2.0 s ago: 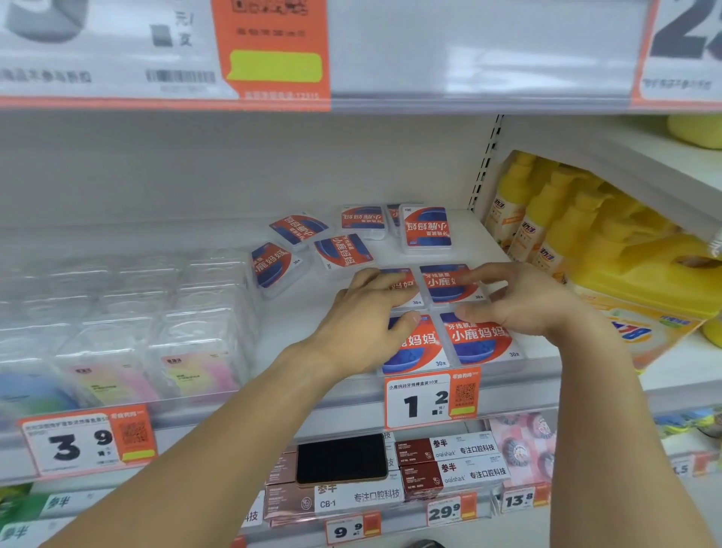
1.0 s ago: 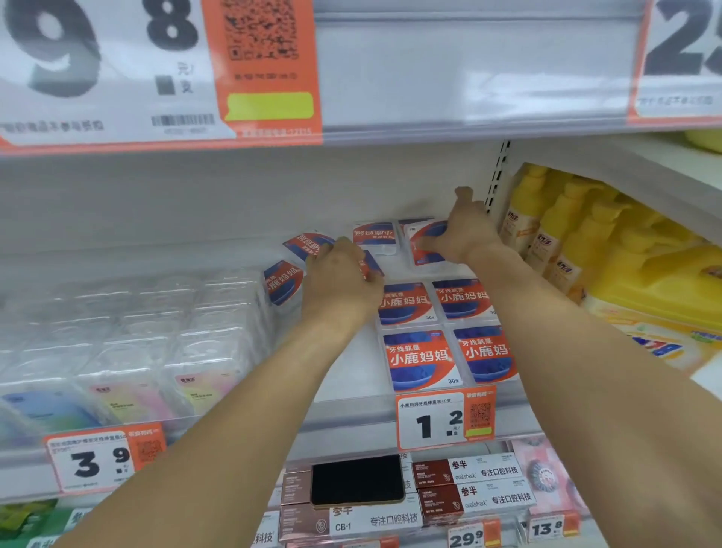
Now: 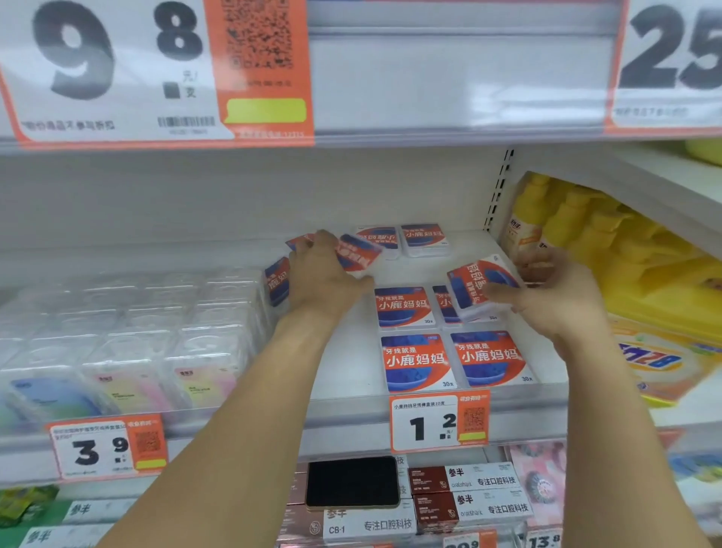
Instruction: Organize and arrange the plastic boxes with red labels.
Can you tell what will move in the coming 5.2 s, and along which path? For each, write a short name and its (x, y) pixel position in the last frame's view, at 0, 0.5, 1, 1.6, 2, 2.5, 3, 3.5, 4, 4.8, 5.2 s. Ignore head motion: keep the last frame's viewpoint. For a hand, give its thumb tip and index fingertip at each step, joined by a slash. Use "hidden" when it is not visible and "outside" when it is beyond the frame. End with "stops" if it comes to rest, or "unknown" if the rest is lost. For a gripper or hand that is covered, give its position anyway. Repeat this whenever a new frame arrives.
red-and-blue labeled floss box: (357, 253) (401, 295) stops
red-and-blue labeled floss box: (483, 285) (472, 288) stops
red-and-blue labeled floss box: (278, 280) (278, 280) (278, 280) (278, 280) (278, 280) (284, 283) (289, 285) (251, 237) (365, 293) (417, 354) (420, 353)
red-and-blue labeled floss box: (301, 242) (301, 242) (301, 242) (301, 242) (301, 242) (306, 243) (309, 245) (302, 234) (477, 269) (496, 351) (497, 350)
left hand: (375, 271)/(341, 241) (423, 299)/(393, 266) (417, 298)/(388, 267) (415, 298)/(386, 269) (416, 297)/(386, 267) (377, 242)/(364, 243) (298, 292)/(274, 279) (260, 233)/(254, 214) (374, 261)/(380, 255) (434, 387)/(414, 316) (434, 386)/(414, 315)
right hand: (481, 282)/(517, 256) (476, 284)/(480, 251) (475, 281)/(495, 267) (476, 280)/(485, 268) (472, 281)/(485, 268) (416, 217)/(425, 207) (333, 240)/(346, 251) (304, 255)/(328, 222) (458, 252)/(510, 226) (475, 371)/(512, 331) (474, 374)/(509, 337)

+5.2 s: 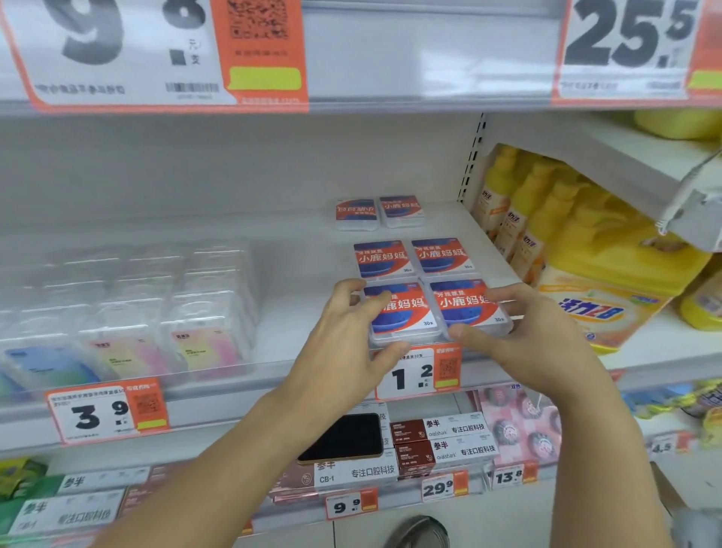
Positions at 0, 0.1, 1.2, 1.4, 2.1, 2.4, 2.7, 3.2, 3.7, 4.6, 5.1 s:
red-and-blue labeled floss box: (357, 212) (357, 212) (357, 212) (357, 212) (360, 211) (359, 198) (372, 169) (401, 272) (404, 289) (403, 296) (404, 295)
red-and-blue labeled floss box: (402, 209) (402, 209) (402, 209) (402, 209) (415, 204) (449, 188) (472, 227) (474, 283) (470, 284) (472, 291) (470, 291)
left hand: (413, 340)/(395, 278) (415, 345)/(397, 281) (415, 289)/(412, 252) (400, 249)/(393, 230) (351, 235)/(355, 205) (341, 198)/(342, 197) (348, 162)/(362, 152) (391, 236)/(380, 211) (420, 319)/(418, 269) (427, 328)/(402, 263) (411, 296)/(370, 243)
right hand: (448, 328)/(479, 296) (450, 329)/(480, 296) (445, 273)/(455, 252) (433, 194)/(440, 180) (414, 205)/(414, 193) (448, 197)/(448, 174) (469, 248)/(476, 216) (482, 289)/(491, 265) (473, 284)/(487, 263) (468, 301)/(487, 277) (481, 257)/(502, 239)

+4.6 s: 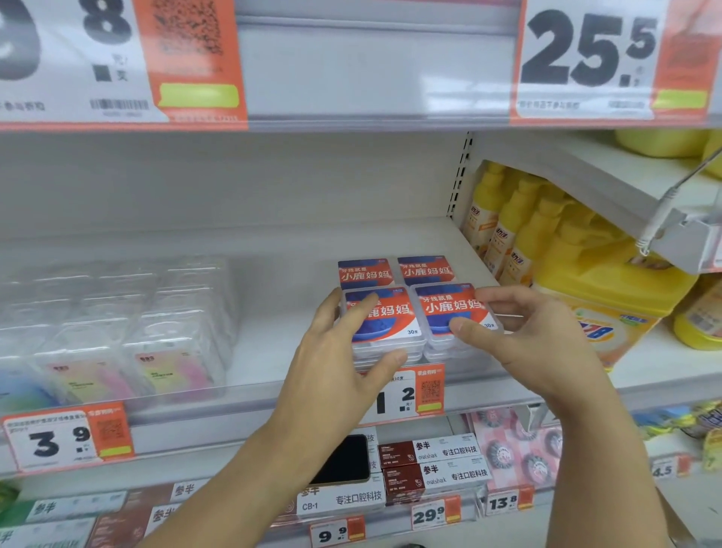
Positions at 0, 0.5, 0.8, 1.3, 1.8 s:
left hand: (406, 350)/(381, 282) (389, 316)/(348, 261) (387, 304)/(370, 276) (387, 302)/(368, 274) (403, 338)/(371, 290)
right hand: (449, 321)/(470, 296) (462, 276)/(485, 256) (443, 282)/(443, 271) (440, 286)/(448, 263) (436, 328)/(452, 286)

